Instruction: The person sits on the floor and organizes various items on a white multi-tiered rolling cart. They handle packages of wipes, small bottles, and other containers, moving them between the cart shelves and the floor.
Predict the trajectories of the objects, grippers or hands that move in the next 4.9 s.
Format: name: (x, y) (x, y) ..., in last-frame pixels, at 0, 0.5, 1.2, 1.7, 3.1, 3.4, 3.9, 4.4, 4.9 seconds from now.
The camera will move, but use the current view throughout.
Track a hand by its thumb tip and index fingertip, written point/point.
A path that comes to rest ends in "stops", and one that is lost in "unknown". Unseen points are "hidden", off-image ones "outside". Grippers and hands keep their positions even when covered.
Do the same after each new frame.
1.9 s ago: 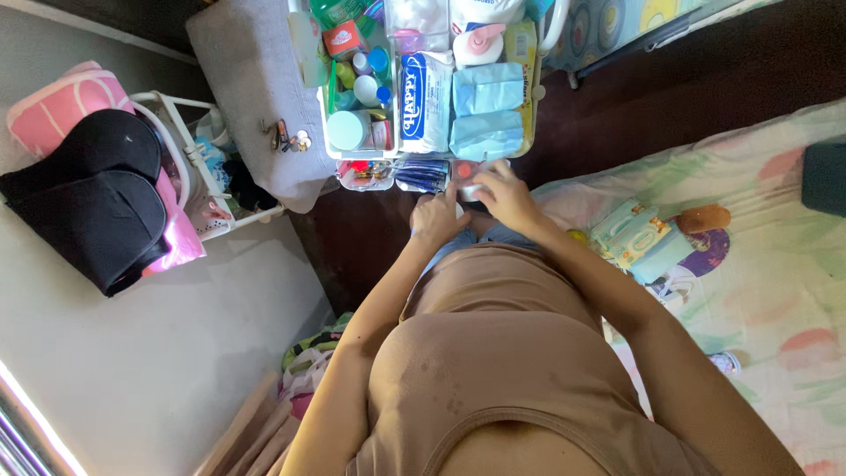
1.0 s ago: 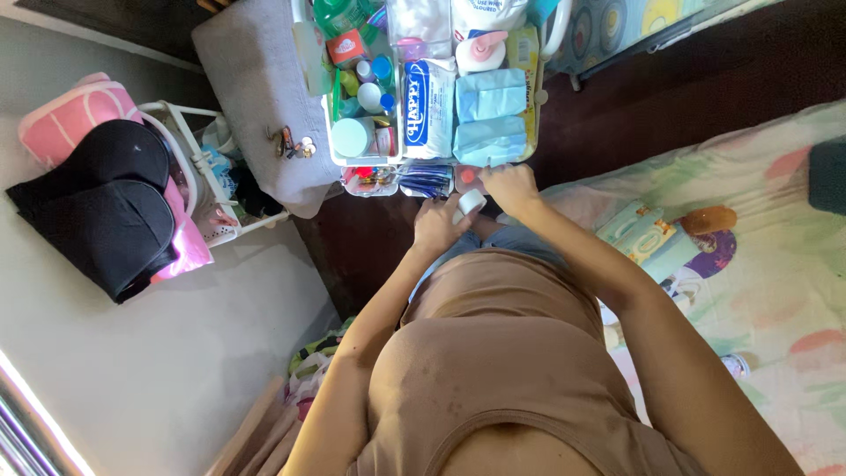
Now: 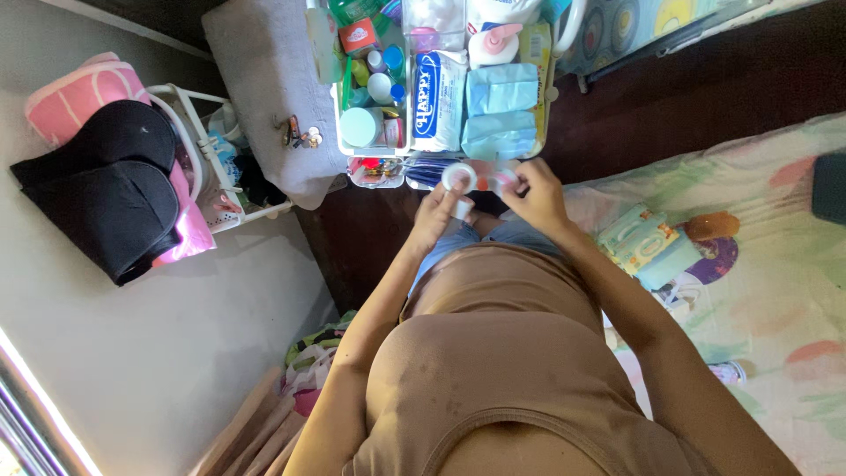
small white jar with pink lid: (457, 177) (493, 191) (505, 176) (529, 215) (509, 191) (488, 161) (404, 113) (395, 127) (416, 143)
small white rectangular container: (461, 209) hidden hidden (495, 217) (477, 212) (447, 189) (381, 151) hidden hidden
pink-red tube: (506, 180) hidden hidden hidden hidden hidden hidden hidden (447, 145)
left hand: (460, 182)/(469, 184) (496, 207)/(486, 176) (484, 222)/(486, 178) (510, 229)/(496, 191) (473, 178)/(486, 175) (441, 167)/(456, 155) (366, 123)/(395, 114) (382, 127)/(390, 116) (406, 144)/(409, 135)
right hand: (505, 189)/(515, 175) (514, 189)/(508, 168) (501, 191)/(517, 171) (514, 224)/(497, 202) (519, 187)/(503, 178) (507, 147)/(488, 139) (407, 139)/(406, 90) (424, 123)/(425, 107) (455, 152)/(455, 144)

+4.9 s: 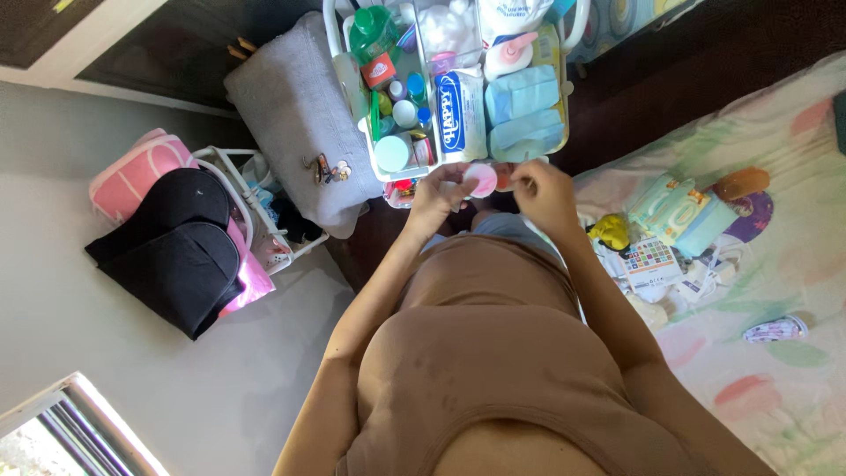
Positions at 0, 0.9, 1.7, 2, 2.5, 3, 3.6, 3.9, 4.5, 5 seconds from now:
small white jar with pink lid: (480, 180) (524, 167) hidden hidden hidden hidden hidden hidden hidden hidden
small white rectangular container: hidden hidden (470, 193) (478, 186) (452, 176) hidden hidden hidden hidden hidden
pink-red tube: (506, 176) (550, 187) (513, 169) (514, 166) hidden hidden hidden hidden hidden hidden
left hand: (474, 183)/(469, 171) (507, 180)/(506, 165) (460, 167)/(474, 166) (462, 167)/(485, 159) (420, 150)/(457, 137) (349, 133)/(353, 114) (395, 119)/(386, 85) (407, 117)/(384, 79) (408, 120)/(387, 89) (406, 120)/(387, 94)
right hand: (515, 181)/(514, 174) (555, 199)/(563, 191) (520, 192)/(519, 164) (521, 196)/(518, 164) (455, 196)/(449, 154) (390, 78)/(370, 59) (398, 64)/(387, 59) (408, 73)/(405, 72) (404, 55)/(410, 57) (408, 47)/(413, 49)

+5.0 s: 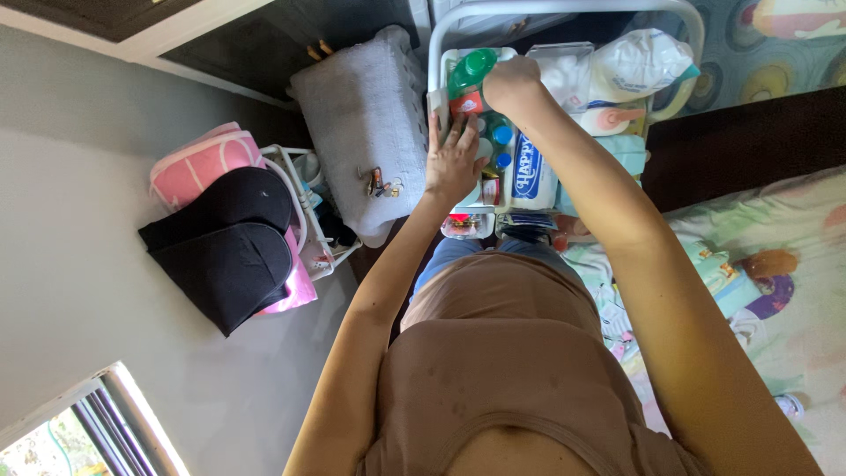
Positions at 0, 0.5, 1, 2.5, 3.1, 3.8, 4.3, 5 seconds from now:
left hand: (486, 159)/(472, 131) (485, 159)/(473, 129) (481, 160)/(472, 127) (479, 156)/(466, 135) (474, 161)/(460, 146) (469, 160)/(475, 130) (582, 259)/(613, 244) (573, 334)/(602, 322)
right hand: (496, 89)/(499, 91) (486, 109)/(488, 104) (488, 115)/(487, 100) (484, 114)/(488, 114) (479, 112)/(483, 113) (502, 120)/(480, 93) (610, 248)/(646, 225) (581, 344)/(604, 327)

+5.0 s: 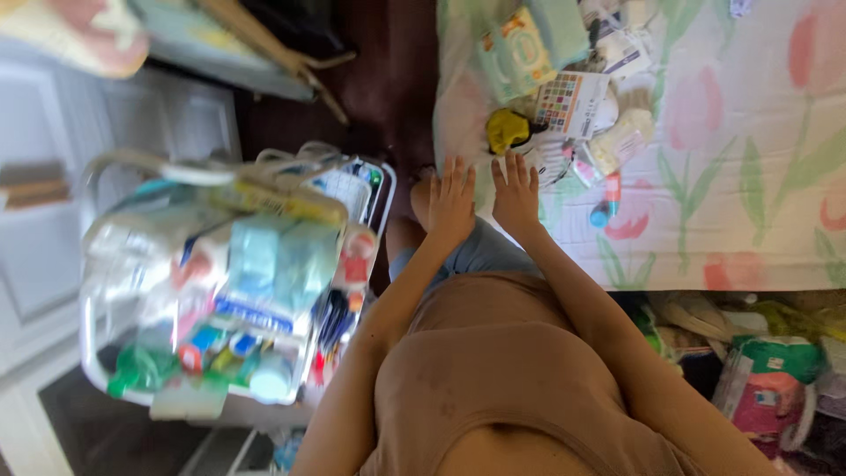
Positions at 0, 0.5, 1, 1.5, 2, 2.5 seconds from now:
yellow and black pouch: (508, 130) (508, 130) (519, 153) (533, 161) (530, 170) (507, 181)
clear bag of small pink items: (582, 164) (582, 164) (571, 169) (561, 174) (551, 179) (526, 175)
left hand: (471, 203)/(471, 166) (499, 186)/(493, 161) (518, 184)/(512, 159) (539, 180)/(539, 169) (527, 166)/(528, 155) (495, 158)/(496, 145)
right hand: (501, 196)/(496, 160) (506, 179)/(499, 157) (526, 169)/(518, 152) (547, 189)/(552, 166) (555, 181)/(546, 171) (527, 166)/(510, 149)

